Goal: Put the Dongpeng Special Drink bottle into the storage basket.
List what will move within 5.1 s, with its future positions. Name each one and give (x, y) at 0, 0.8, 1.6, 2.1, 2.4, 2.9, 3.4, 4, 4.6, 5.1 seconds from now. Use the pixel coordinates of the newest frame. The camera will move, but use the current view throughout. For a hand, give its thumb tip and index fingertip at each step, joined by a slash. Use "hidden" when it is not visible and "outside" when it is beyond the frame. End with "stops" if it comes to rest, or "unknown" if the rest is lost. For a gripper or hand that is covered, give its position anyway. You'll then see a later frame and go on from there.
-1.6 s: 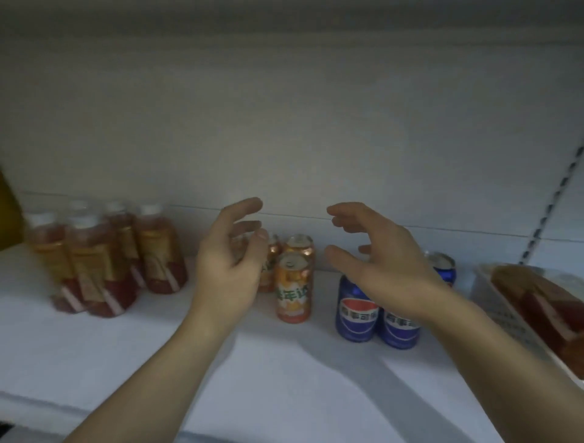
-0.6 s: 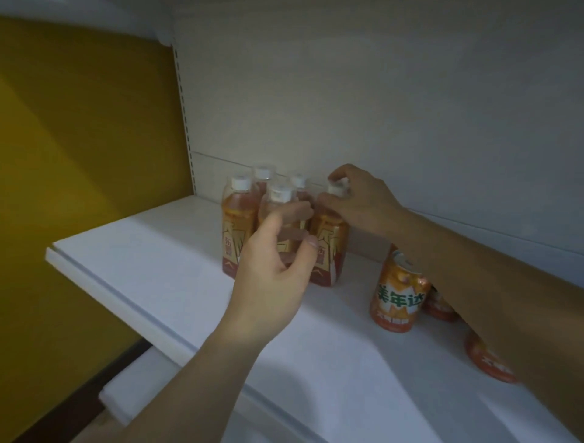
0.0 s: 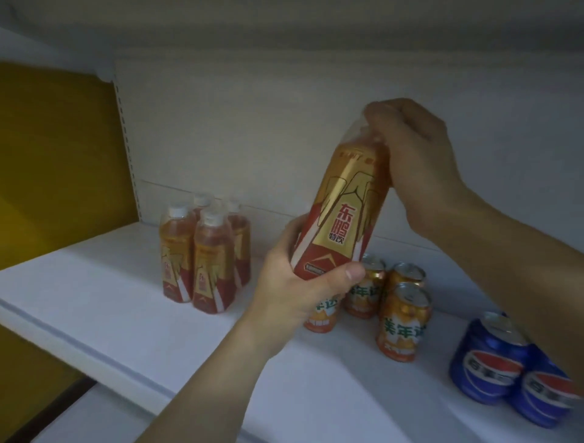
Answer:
gold and red Dongpeng drink bottle: (345, 203) (546, 248) (530, 263) (537, 261) (544, 260) (578, 274) (575, 278) (565, 280) (565, 280) (550, 283)
left hand: (361, 276)/(327, 219) (512, 255)/(527, 258) (490, 274)/(527, 276) (497, 266)/(537, 265) (500, 260)/(551, 264) (540, 279)/(575, 280) (534, 281)/(575, 284) (527, 267)/(572, 280) (531, 272)/outside (511, 262)/(553, 275)
right hand: (371, 106)/(364, 116) outside (566, 192)/(568, 171) (573, 192)/(572, 169) outside/(547, 177) outside/(560, 185) outside/(566, 194) outside/(544, 202) outside/(535, 204) outside/(533, 205)

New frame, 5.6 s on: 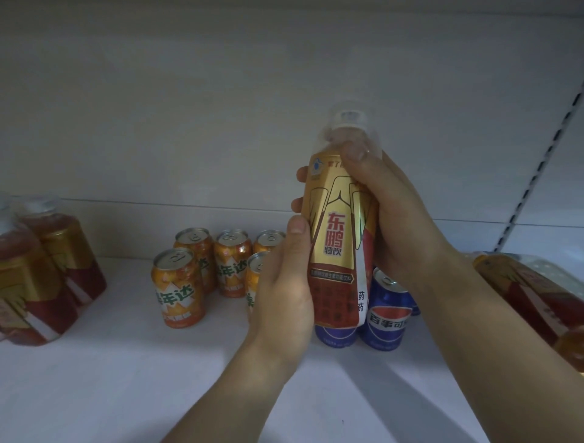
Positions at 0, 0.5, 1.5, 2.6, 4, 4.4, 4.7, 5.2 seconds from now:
gold and red Dongpeng drink bottle: (339, 224) (345, 226) (357, 232) (336, 225) (314, 158) (364, 177) (375, 207) (314, 191)
left hand: (305, 221)/(353, 221) (315, 224)/(357, 222) (363, 241)/(376, 236) (321, 225)/(353, 226) (322, 239)/(279, 165) (397, 281)/(339, 156) (389, 269)/(351, 161) (342, 255)/(289, 177)
right hand: (338, 154)/(320, 150) (344, 156)/(316, 155) (362, 123)/(334, 136) (361, 130)/(327, 138) (302, 219)/(319, 109) (410, 92)/(410, 77) unknown

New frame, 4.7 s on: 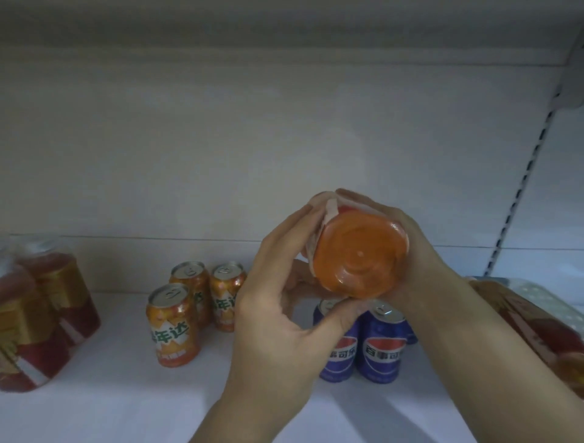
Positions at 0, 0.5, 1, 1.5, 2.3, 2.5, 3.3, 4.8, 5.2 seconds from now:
gold and red Dongpeng drink bottle: (359, 248) (303, 232) (116, 214) (67, 269) (89, 293) (90, 297) (86, 298) (99, 295) (99, 295)
gold and red Dongpeng drink bottle: (20, 329) (20, 329) (20, 329) (20, 329) (20, 329) (20, 329) (20, 329) (281, 225) (315, 243)
left hand: (375, 306)/(333, 209) (330, 295)/(279, 220) (124, 280)/(60, 211) (98, 333)/(84, 306) (101, 353)/(81, 330) (100, 349)/(83, 328) (87, 350)/(84, 328) (287, 277)/(248, 223) (275, 261)/(282, 225)

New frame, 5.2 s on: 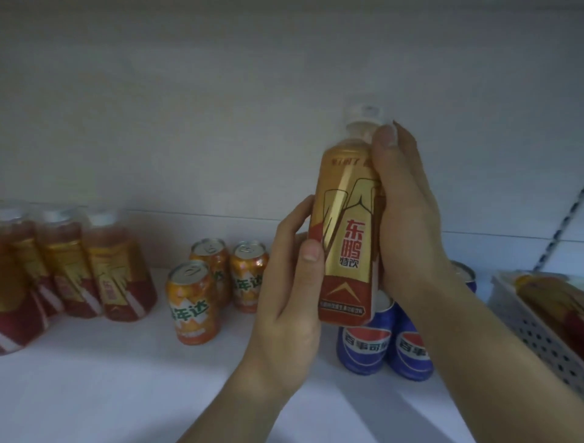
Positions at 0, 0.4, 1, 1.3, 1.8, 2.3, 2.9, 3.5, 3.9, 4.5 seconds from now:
gold and red Dongpeng drink bottle: (351, 224) (344, 219) (341, 230) (347, 231) (348, 233) (356, 235) (360, 238) (360, 250) stops
left hand: (310, 241)/(319, 200) (336, 248)/(309, 196) (297, 248)/(312, 213) (307, 245)/(327, 228) (310, 245)/(363, 247) (379, 259)/(367, 229) (325, 233)/(360, 240) (329, 247)/(374, 244) unknown
right hand: (377, 134)/(360, 131) (385, 132)/(330, 151) (366, 140)/(324, 167) (373, 146)/(330, 170) (381, 145)/(350, 152) (386, 137)/(372, 136) (393, 135)/(376, 126) (380, 137)/(362, 133) (373, 147)/(357, 140) (377, 150)/(350, 152)

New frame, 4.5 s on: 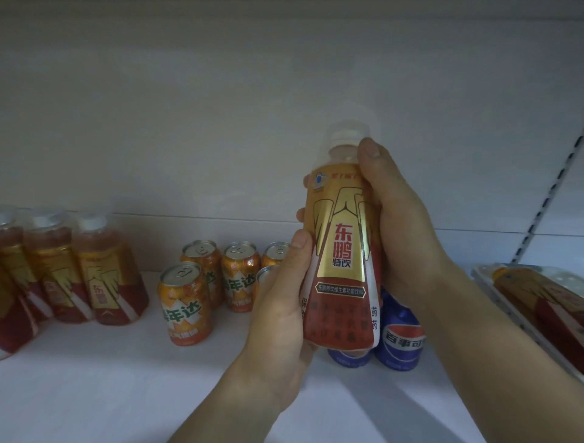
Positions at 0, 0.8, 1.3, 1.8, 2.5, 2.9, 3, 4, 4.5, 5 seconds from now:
gold and red Dongpeng drink bottle: (342, 247) (339, 245) (347, 252) (345, 254) (336, 250) (338, 259) (333, 263) (309, 215) (279, 189) (194, 215)
left hand: (309, 243)/(353, 234) (298, 233)/(349, 233) (319, 234)/(368, 238) (316, 244)/(371, 243) (296, 232)/(365, 251) (307, 233)/(362, 248) (302, 240)/(367, 263) (277, 227)/(296, 211) (287, 264)/(275, 209) (218, 263)/(178, 186)
right hand: (357, 152)/(334, 154) (364, 153)/(329, 165) (372, 149)/(332, 170) (367, 157)/(328, 168) (352, 160)/(329, 162) (348, 173)/(338, 155) (332, 186)/(319, 190) (302, 217)/(309, 168) (268, 252)/(284, 111) (130, 188)/(163, 24)

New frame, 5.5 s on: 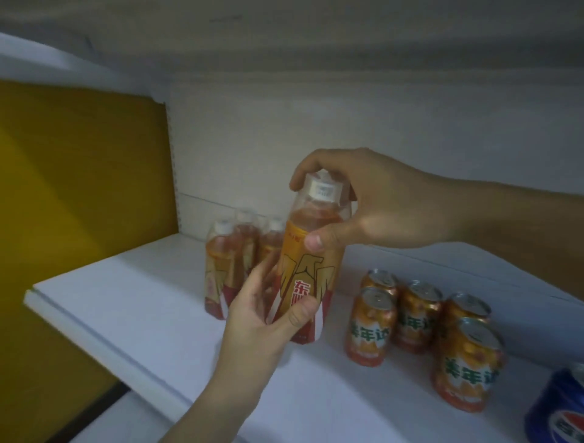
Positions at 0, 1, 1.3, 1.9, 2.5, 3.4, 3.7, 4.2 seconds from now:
gold and red Dongpeng drink bottle: (308, 263) (256, 281) stops
gold and red Dongpeng drink bottle: (271, 248) hidden hidden (283, 240) (388, 207) outside outside outside
left hand: (321, 298)/(289, 252) (247, 328)/(250, 316) (249, 319)/(239, 307) (248, 306)/(237, 290) (313, 251)/(346, 243) outside (575, 317)/outside (582, 299)/outside
right hand: (302, 243)/(293, 190) (247, 266)/(248, 228) (239, 252)/(248, 231) (269, 208)/(268, 199) (419, 78)/(406, 80) outside outside outside

